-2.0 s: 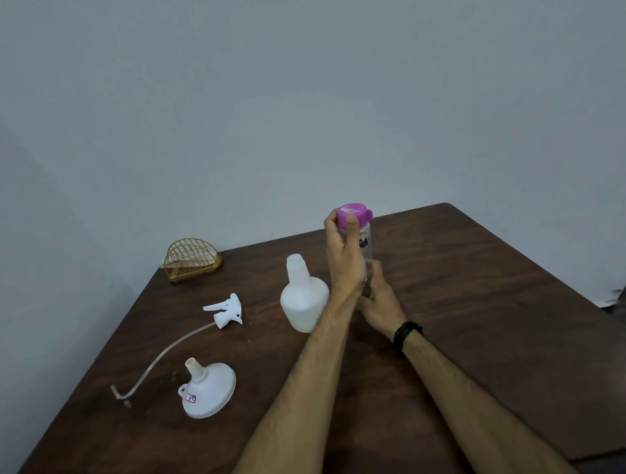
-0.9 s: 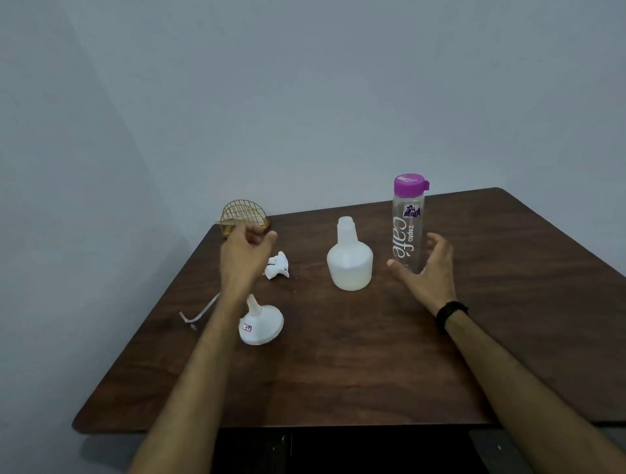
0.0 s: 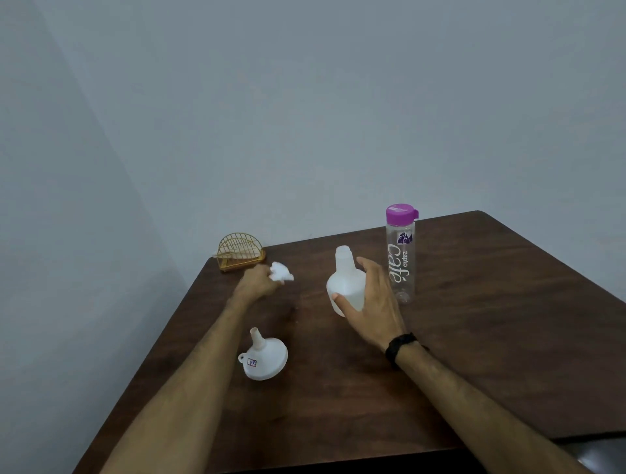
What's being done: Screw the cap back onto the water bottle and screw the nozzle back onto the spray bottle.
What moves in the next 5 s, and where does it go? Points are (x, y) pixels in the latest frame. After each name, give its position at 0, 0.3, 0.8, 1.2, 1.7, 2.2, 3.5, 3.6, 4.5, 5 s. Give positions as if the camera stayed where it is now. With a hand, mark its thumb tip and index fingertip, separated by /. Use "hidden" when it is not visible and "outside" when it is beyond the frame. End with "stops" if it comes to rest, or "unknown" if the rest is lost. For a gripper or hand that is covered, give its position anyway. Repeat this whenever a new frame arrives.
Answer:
white spray nozzle with tube: (279, 273) (273, 184) (276, 130) (267, 125) (265, 133) (317, 179) (332, 236) stops
left hand: (282, 283)/(271, 277) (281, 197)/(282, 199) (297, 141)/(296, 141) (291, 135)/(293, 133) (289, 146)/(289, 142) (335, 198)/(332, 187) (349, 252)/(337, 245) (346, 250)/(338, 242) (351, 247)/(349, 248) (346, 248)/(340, 243)
right hand: (336, 294)/(358, 260) (308, 271)/(324, 241) (344, 220)/(340, 212) (353, 204)/(350, 194) (343, 219)/(338, 211) (340, 247)/(340, 234) (340, 279)/(344, 267) (341, 279)/(344, 266) (343, 283)/(345, 268) (338, 287)/(342, 266)

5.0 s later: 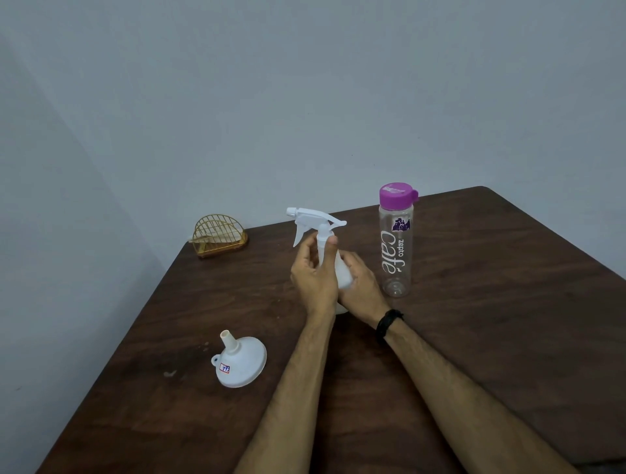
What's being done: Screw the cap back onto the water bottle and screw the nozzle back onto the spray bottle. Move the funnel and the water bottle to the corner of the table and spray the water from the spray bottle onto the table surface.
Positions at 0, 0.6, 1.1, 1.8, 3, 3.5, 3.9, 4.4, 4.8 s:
purple bottle cap: (396, 195) (396, 195) (396, 195) (396, 195) (483, 146) (489, 129) (473, 126) stops
clear water bottle: (395, 250) (395, 250) (395, 250) (395, 250) (473, 195) (476, 169) (465, 166) stops
white funnel: (240, 361) (240, 361) (269, 348) (311, 330) (422, 233) (421, 204) (430, 204) (422, 204) (422, 204)
left hand: (332, 237)/(325, 230) (325, 237)/(333, 231) (255, 309)/(227, 299) (307, 321)/(295, 305) (417, 225)/(413, 223) (418, 196)/(412, 194) (430, 192)/(417, 190) (439, 235)/(414, 223) (442, 283)/(411, 259)
right hand: (324, 281)/(328, 255) (315, 282)/(326, 256) (324, 290)/(345, 258) (378, 285)/(400, 274) (452, 223)/(473, 203) (456, 192)/(475, 176) (448, 197)/(469, 180) (452, 199)/(485, 189) (417, 253)/(427, 230)

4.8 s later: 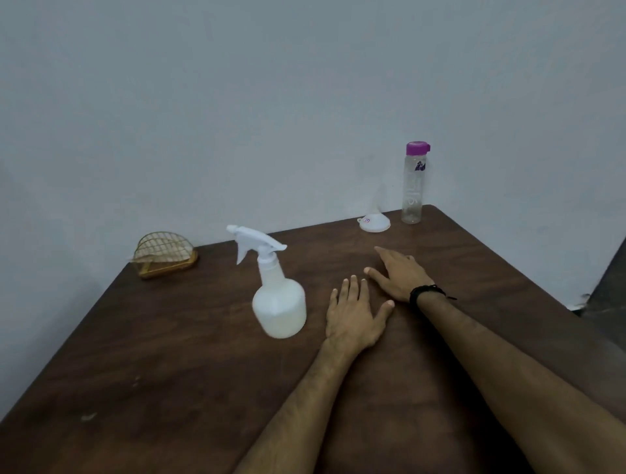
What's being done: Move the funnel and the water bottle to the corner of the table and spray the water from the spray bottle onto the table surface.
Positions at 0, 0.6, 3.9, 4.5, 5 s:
white spray nozzle with tube: (256, 241) (256, 241) hidden (293, 249) (309, 212)
white spray bottle: (279, 303) (279, 303) hidden (355, 312) (328, 262)
left hand: (389, 300)/(361, 276) (297, 353)/(280, 335) unknown
right hand: (367, 269)/(377, 247) (308, 301)/(317, 274) unknown

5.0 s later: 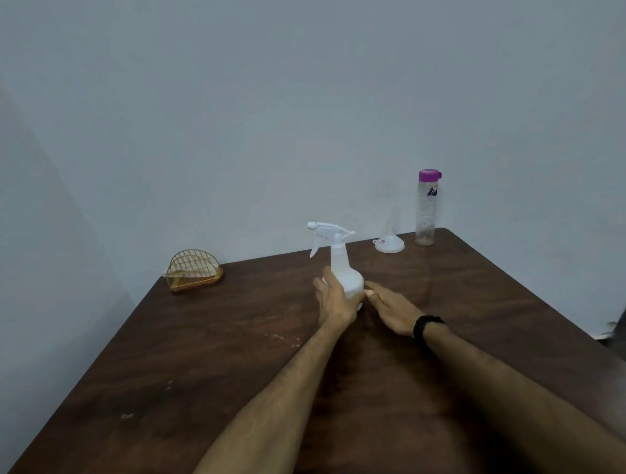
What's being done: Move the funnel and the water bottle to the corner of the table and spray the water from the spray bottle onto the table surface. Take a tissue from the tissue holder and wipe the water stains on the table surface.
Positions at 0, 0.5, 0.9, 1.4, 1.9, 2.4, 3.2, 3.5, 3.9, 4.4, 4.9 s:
white spray nozzle with tube: (329, 233) (330, 204) (331, 197) stops
white spray bottle: (345, 280) (340, 242) (341, 235) stops
white tissue: (191, 271) (191, 271) (191, 271) (191, 271) (191, 271) (191, 271) (191, 270) (205, 246) (243, 260) (268, 283) (274, 348)
left hand: (370, 292)/(332, 270) (355, 253)/(327, 234) (355, 246)/(329, 227) (255, 296)/(245, 284) (219, 301)/(199, 295) (220, 300)/(199, 292) (220, 302)/(199, 294) (220, 302)/(200, 294) (220, 306)/(197, 301) (276, 282)/(274, 282) (265, 331)/(250, 306)
right hand: (362, 302)/(365, 289) (349, 276)/(356, 260) (347, 273)/(354, 257) (342, 276)/(352, 262) (233, 291)/(239, 273) (215, 257)/(206, 257) (209, 268)/(213, 271) (228, 239)/(231, 242) (259, 217)/(259, 226) (264, 220)/(262, 230) (290, 300)/(286, 278)

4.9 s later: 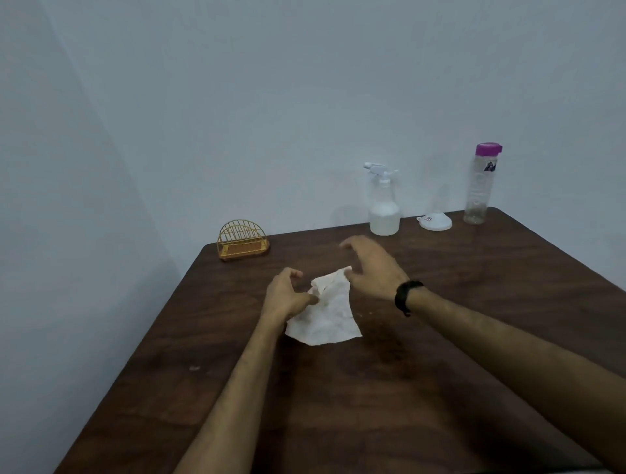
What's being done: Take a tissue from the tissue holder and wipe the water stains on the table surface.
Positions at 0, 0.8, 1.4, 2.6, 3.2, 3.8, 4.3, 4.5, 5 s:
white tissue: (327, 315) (332, 297) (313, 282) (320, 322) (332, 332) (287, 310) (278, 300) (294, 284) (377, 302)
left hand: (319, 298)/(302, 274) (272, 309)/(265, 295) (272, 309)/(264, 294) (278, 308)/(265, 292) (284, 311)/(264, 296) (280, 311)/(265, 295) (280, 312)/(266, 294) (280, 313)/(265, 295) (290, 312)/(266, 299)
right hand: (346, 269)/(341, 248) (348, 298)/(335, 291) (322, 280)/(305, 269) (325, 312)/(310, 310) (336, 340)/(333, 338) (296, 309)/(288, 309) (288, 297)/(281, 296) (302, 288)/(296, 284) (387, 306)/(377, 305)

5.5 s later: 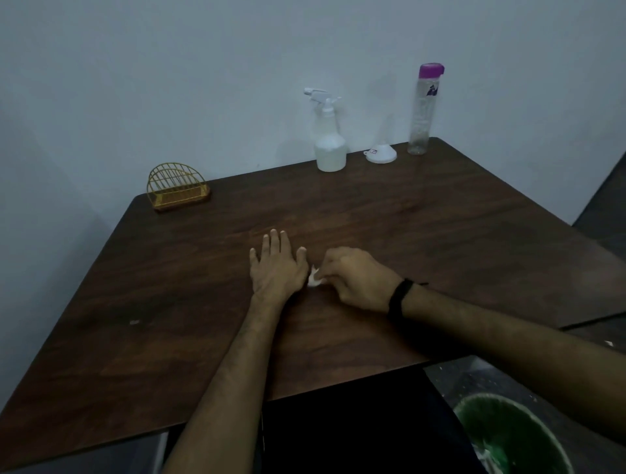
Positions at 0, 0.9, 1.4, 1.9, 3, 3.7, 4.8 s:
white tissue: (315, 279) (331, 258) (424, 202) (386, 210) (262, 221) (347, 242) (563, 465)
left hand: (302, 247)/(281, 230) (280, 247)/(257, 232) (280, 246)/(256, 232) (280, 247)/(256, 232) (234, 259)/(215, 244) (328, 267)/(299, 248) (586, 473)/(562, 444)
right hand: (329, 278)/(318, 280) (341, 263)/(329, 261) (434, 207)/(426, 202) (396, 211)/(386, 208) (272, 223)/(262, 218) (349, 241)/(343, 237) (578, 464)/(564, 456)

